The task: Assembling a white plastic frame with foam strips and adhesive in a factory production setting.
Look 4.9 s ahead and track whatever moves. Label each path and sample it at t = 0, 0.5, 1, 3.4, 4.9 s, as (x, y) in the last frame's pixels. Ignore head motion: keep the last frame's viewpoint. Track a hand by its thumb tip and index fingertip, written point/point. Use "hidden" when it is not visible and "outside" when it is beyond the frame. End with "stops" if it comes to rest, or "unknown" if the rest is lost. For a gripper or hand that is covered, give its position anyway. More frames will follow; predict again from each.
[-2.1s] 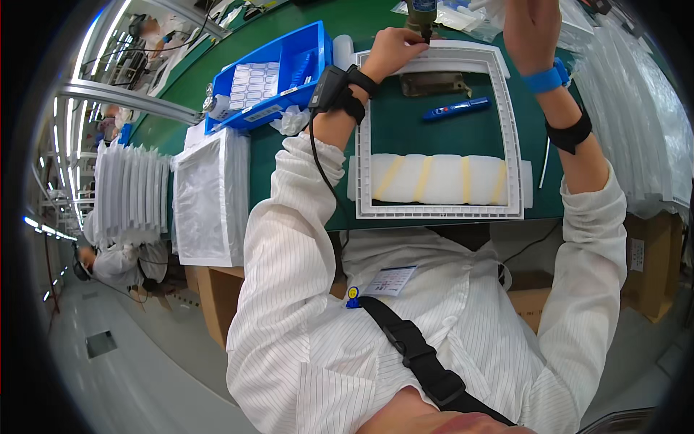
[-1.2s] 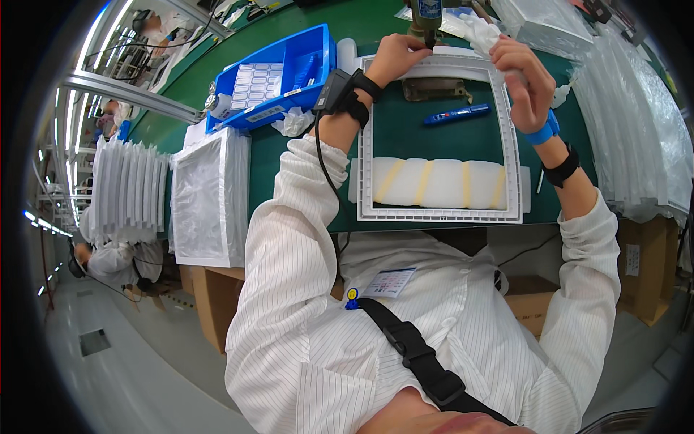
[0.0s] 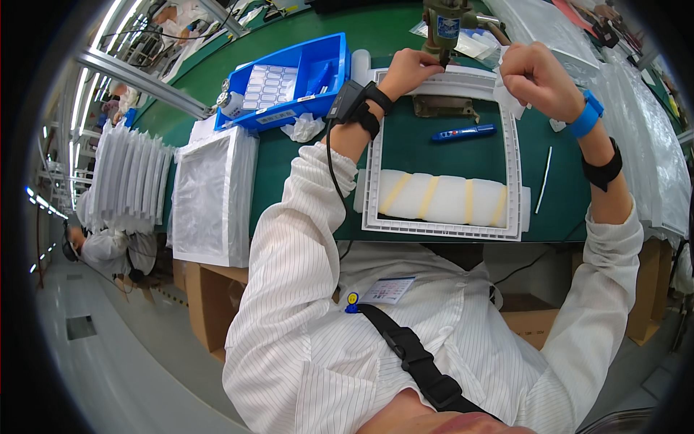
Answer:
press lever with white-wrapped handle: (507, 67) (504, 65) (498, 72) (532, 44) hidden
small black piece: (444, 67) (444, 67) (444, 68) (447, 66) (362, 142)
left hand: (443, 70)/(437, 63) (445, 71)/(438, 64) (447, 72)/(438, 64) (448, 68)/(443, 62) (361, 141)/(363, 140)
right hand: (512, 82)/(529, 90) (505, 107)/(517, 106) (493, 120)/(503, 123) (538, 53)/(537, 57) (465, 80)/(459, 71)

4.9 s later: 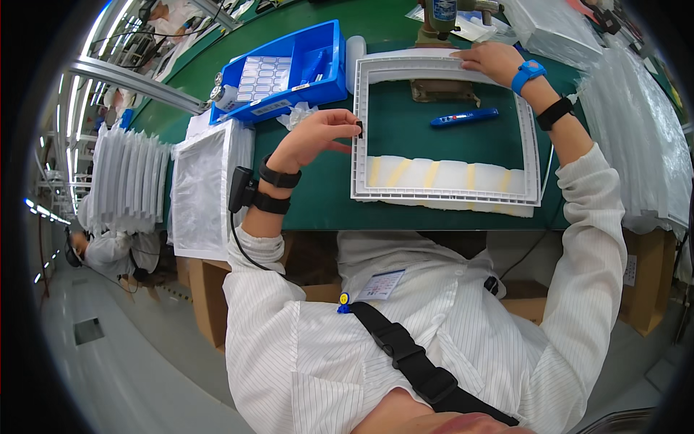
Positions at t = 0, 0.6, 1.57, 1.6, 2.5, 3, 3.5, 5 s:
press lever with white-wrapped handle: hidden hidden outside outside (509, 9) (514, 14) (511, 37) (505, 65)
small black piece: (359, 129) (426, 45) (433, 53) (431, 53) (437, 51) (442, 50) (440, 53) (446, 49)
left hand: (358, 128)/(360, 127) (423, 54)/(421, 45) (439, 59)/(434, 53) (437, 59)/(432, 53) (439, 55)/(433, 49) (442, 54)/(437, 48) (440, 56)/(435, 51) (445, 56)/(442, 49)
right hand: (464, 64)/(459, 55) (530, 19)/(526, 19) outside outside outside outside (528, 30)/(520, 27) (515, 52)/(500, 57)

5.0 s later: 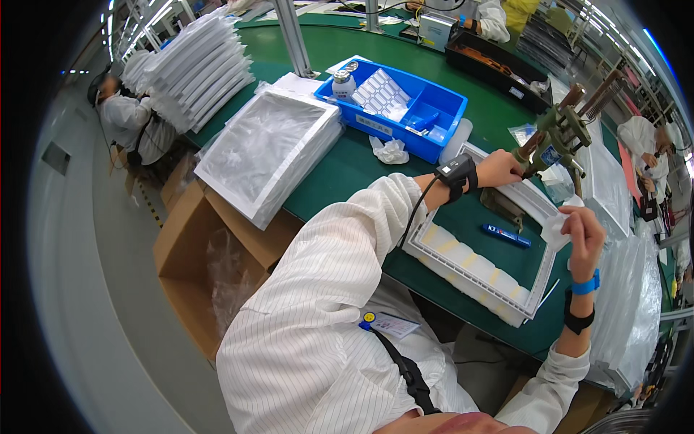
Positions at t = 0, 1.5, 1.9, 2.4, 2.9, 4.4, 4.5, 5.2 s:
press lever with white-wrapped handle: (564, 220) (577, 212) (567, 209) (560, 211) (559, 213) (613, 124) (619, 127) hidden
right hand: (576, 216)/(564, 213) (578, 196)/(568, 210) (553, 219)/(558, 232) (535, 228)/(540, 240) (527, 238)/(535, 245) (632, 112)/(619, 106) (628, 110)/(618, 101) (541, 272)/(548, 278)

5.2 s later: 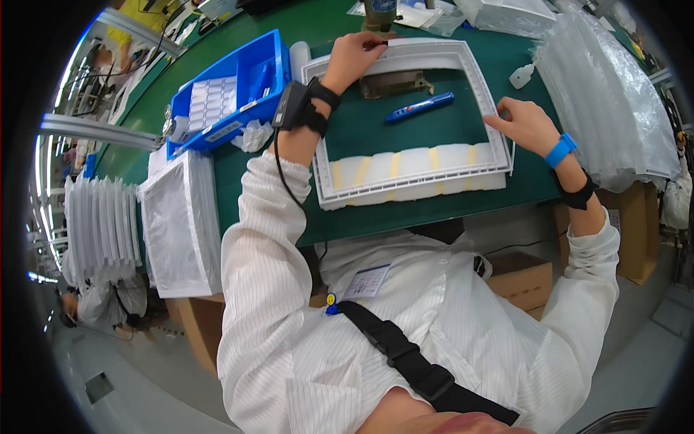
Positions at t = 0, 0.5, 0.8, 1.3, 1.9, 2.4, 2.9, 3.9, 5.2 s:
white plastic frame: (407, 119) (404, 124) (412, 154) (394, 141) (394, 125) stops
press lever with white-wrapped handle: hidden hidden hidden hidden hidden outside outside outside (464, 9)
small black piece: (385, 43) (384, 42) (355, 73) (316, 141) (339, 85) (383, 44) (386, 45) (386, 39) (393, 41)
left hand: (386, 46)/(381, 40) (382, 43)/(378, 39) (354, 76)/(355, 74) (314, 142)/(321, 141) (340, 93)/(336, 86) (380, 46)/(377, 42) (385, 52)/(381, 47) (384, 44)/(380, 37) (394, 47)/(391, 41)
right hand: (489, 112)/(503, 112) (493, 119)/(501, 122) (502, 116)/(510, 118) (424, 55)/(411, 43) (451, 33)/(435, 22) outside outside unknown

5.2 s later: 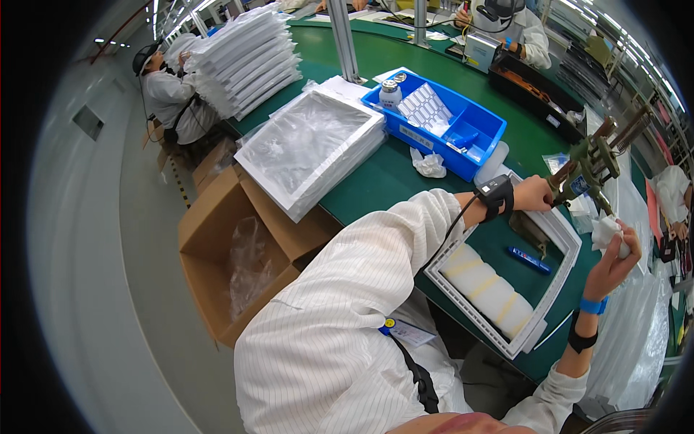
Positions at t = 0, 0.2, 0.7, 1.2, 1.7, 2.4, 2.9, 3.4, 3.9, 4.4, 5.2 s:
press lever with white-wrapped handle: (607, 231) (608, 230) (598, 239) (581, 245) (576, 244) (601, 239) (596, 236) (581, 241) (581, 244) (631, 182) hidden
small black piece: (551, 204) (552, 203) (551, 204) (550, 201) (549, 203) (552, 205) (549, 202) (548, 204) (550, 205) (550, 190) (468, 200)
left hand: (548, 208)/(549, 203) (548, 207)/(549, 202) (548, 209)/(548, 203) (547, 205)/(547, 198) (548, 207)/(547, 200) (549, 209)/(549, 202) (548, 206)/(547, 199) (546, 208)/(545, 200) (547, 209)/(548, 201) (547, 190)/(545, 184) (464, 201)/(469, 197)
right hand: (618, 236)/(626, 232) (617, 236)/(624, 234) (599, 253)/(608, 253) (575, 260)/(580, 260) (569, 272)/(568, 264) (577, 248)/(576, 252) (571, 250)/(574, 265) (549, 256)/(553, 267) (547, 258)/(551, 265) (649, 142)/(648, 136) (573, 327)/(574, 325)

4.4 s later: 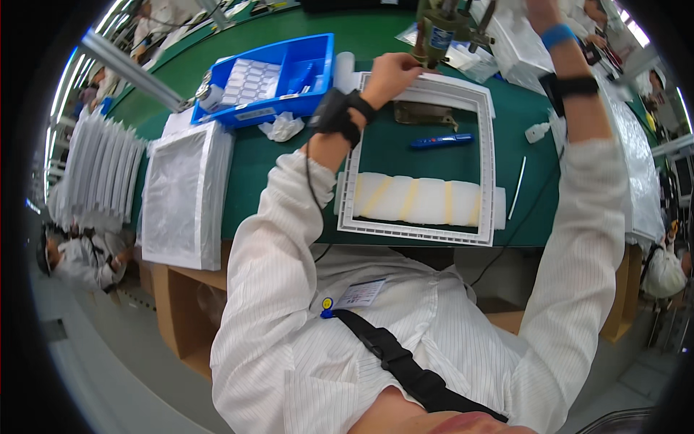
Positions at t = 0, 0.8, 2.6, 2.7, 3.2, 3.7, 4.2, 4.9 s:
white plastic frame: (420, 155) (420, 155) (420, 155) (420, 155) (420, 155) (420, 155) (410, 169) (390, 184)
small black piece: (422, 67) (347, 132) hidden hidden hidden hidden (357, 140) (357, 140)
small white glue bottle: (537, 132) (537, 132) (464, 280) (465, 281) (466, 279) (469, 274) (519, 249) (527, 252)
left hand: (418, 70)/(413, 66) (341, 138)/(342, 131) (356, 115)/(357, 103) (359, 116)/(360, 103) (360, 116)/(362, 103) (353, 125)/(357, 117) (345, 147)/(333, 144) (360, 112)/(359, 102)
right hand: outside (536, 179)/(536, 176) (460, 285)/(468, 267) (462, 284)/(469, 265) (463, 282)/(467, 261) (465, 281)/(470, 260) (512, 256)/(522, 239) (524, 258)/(532, 242)

